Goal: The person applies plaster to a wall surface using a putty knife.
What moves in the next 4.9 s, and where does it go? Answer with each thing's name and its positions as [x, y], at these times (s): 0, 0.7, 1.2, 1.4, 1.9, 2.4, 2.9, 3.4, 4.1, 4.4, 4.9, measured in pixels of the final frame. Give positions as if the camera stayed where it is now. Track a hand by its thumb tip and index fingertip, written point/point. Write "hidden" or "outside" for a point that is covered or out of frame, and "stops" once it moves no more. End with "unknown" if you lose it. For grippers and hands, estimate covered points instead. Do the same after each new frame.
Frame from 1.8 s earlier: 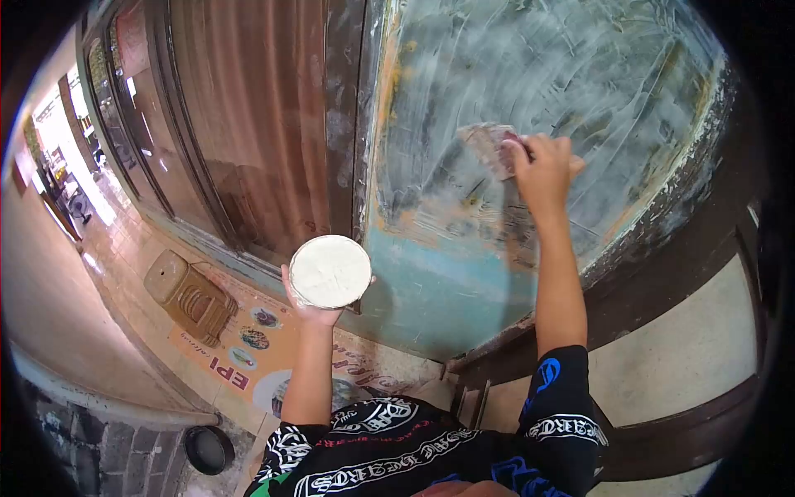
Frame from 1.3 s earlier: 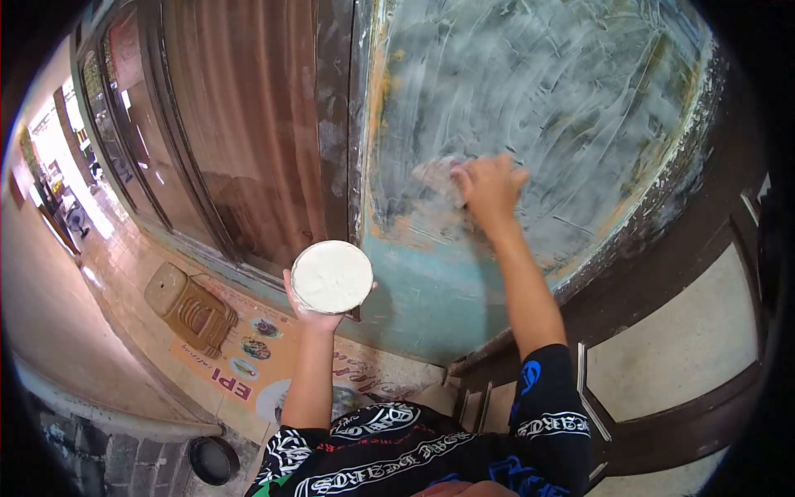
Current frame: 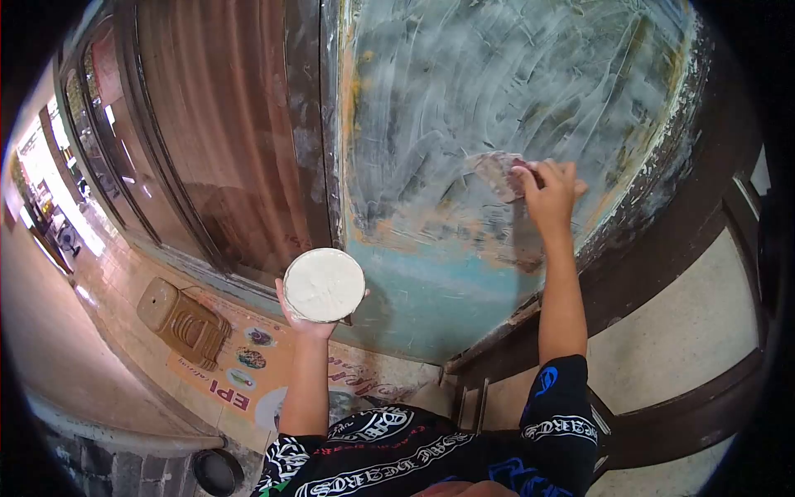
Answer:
round tub of white plaster: [324, 285] [334, 286] [343, 285] [340, 284] [333, 282] [333, 283] [339, 283] [329, 280] [292, 292] stops
plaster-stained putty knife: [499, 173] [476, 186] [471, 159] [438, 200] [460, 145] [442, 168] [446, 231] [424, 258] [405, 235] [417, 193] [406, 180]
left hand: [277, 280]/[316, 253] [288, 279]/[328, 254] [295, 277]/[336, 253] unknown
right hand: [515, 175]/[525, 177] [492, 186]/[504, 187] [488, 157]/[497, 156] [456, 198]/[466, 196] [473, 148]/[484, 149] [458, 165]/[468, 165] [458, 230]/[468, 229] [431, 260]/[439, 256] [410, 240]/[418, 237] [428, 199]/[441, 200] [415, 188]/[424, 186]

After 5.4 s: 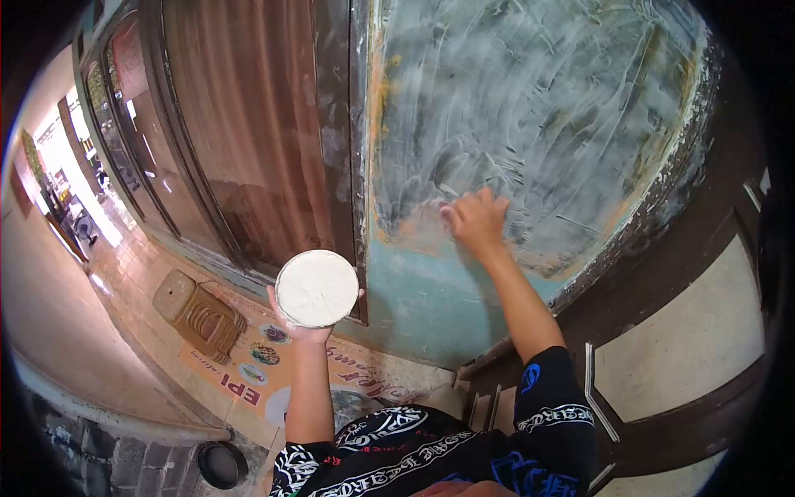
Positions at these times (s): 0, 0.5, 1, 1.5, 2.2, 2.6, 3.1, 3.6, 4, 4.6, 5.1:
round tub of white plaster: [317, 288] [340, 280] [351, 278] [359, 281] [384, 300] [404, 296] [427, 295] [435, 302] [445, 301] [462, 302] [444, 308]
plaster-stained putty knife: [432, 215] [465, 236] [460, 264] [461, 277] [414, 293] [435, 286] [455, 287] [465, 295] [474, 291] [483, 275] [490, 263]
left hand: [267, 288]/[306, 257] [289, 275]/[330, 250] [300, 269]/[342, 246] [310, 270]/[353, 249] [343, 281]/[388, 268] [361, 278]/[405, 263] [384, 283]/[425, 264] [394, 293]/[431, 272] [404, 288]/[444, 270] [421, 284]/[462, 268] [405, 296]/[442, 279]
right hand: [444, 215]/[454, 214] [477, 237]/[485, 239] [469, 265]/[477, 264] [473, 273]/[481, 274] [431, 275]/[429, 274] [451, 269]/[451, 269] [471, 268]/[470, 270] [480, 277]/[479, 277] [492, 271]/[490, 273] [500, 267]/[501, 265] [501, 262]/[506, 257]

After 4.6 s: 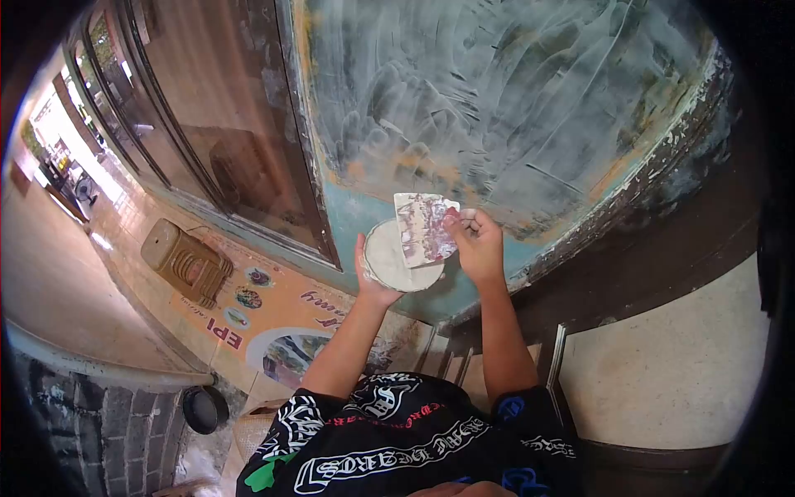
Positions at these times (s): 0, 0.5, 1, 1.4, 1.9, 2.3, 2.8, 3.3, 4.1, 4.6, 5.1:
round tub of white plaster: [402, 256] [384, 260] [362, 264] [358, 263] [353, 261] [352, 260] [349, 261] [351, 261] [346, 263] [343, 262] [340, 261]
plaster-stained putty knife: [426, 227] [440, 214] [436, 212] [431, 212] [437, 200] [432, 213] [440, 207] [428, 214] [451, 196] [476, 158] [471, 139]
left hand: [357, 232]/[405, 217] [340, 244]/[386, 228] [316, 252]/[360, 231] [310, 252]/[354, 229] [304, 251]/[350, 227] [300, 251]/[346, 224] [298, 251]/[342, 226] [303, 251]/[348, 226] [297, 253]/[341, 228] unknown
right hand: [447, 219]/[451, 217] [454, 214]/[461, 209] [445, 214]/[451, 214] [438, 217]/[446, 213] [448, 200]/[456, 199] [441, 212]/[448, 211] [449, 204]/[456, 204] [440, 214]/[445, 215] [463, 200]/[469, 200] [485, 163]/[496, 161] [488, 131]/[497, 127]

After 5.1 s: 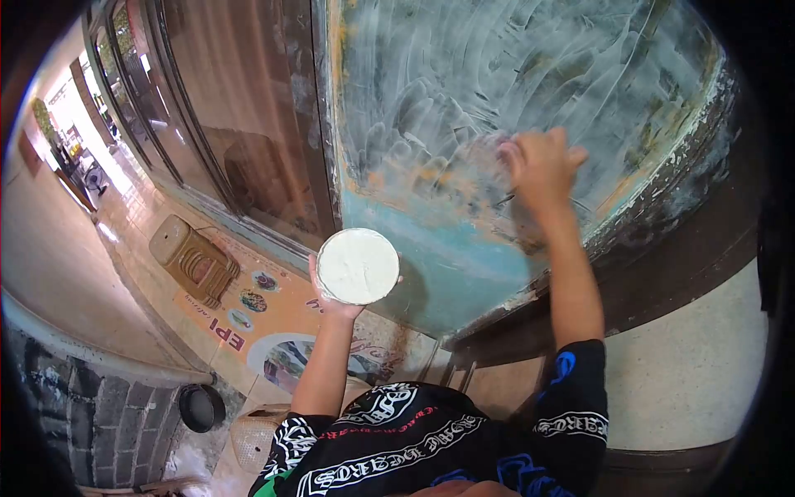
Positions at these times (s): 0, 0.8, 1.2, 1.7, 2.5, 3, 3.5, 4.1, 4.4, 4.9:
round tub of white plaster: [358, 266] [360, 268] [370, 267] [373, 268] [392, 281] [404, 289] [400, 294] [391, 288] [381, 290] [378, 289]
plaster-stained putty knife: [491, 155] [523, 198] [503, 229] [578, 142] [410, 282] [449, 260] [480, 234] [460, 238] [462, 241] [444, 254]
left hand: [308, 256]/[351, 234] [314, 259]/[355, 238] [324, 256]/[366, 235] [328, 255]/[375, 235] unknown
right hand: [506, 149]/[515, 145] [543, 190]/[550, 189] [523, 228]/[527, 226] [603, 133]/[614, 130] [425, 261]/[427, 262] [471, 252]/[472, 254] [492, 238]/[498, 237] [469, 237]/[476, 240] [476, 239]/[482, 243] [459, 248]/[464, 248]

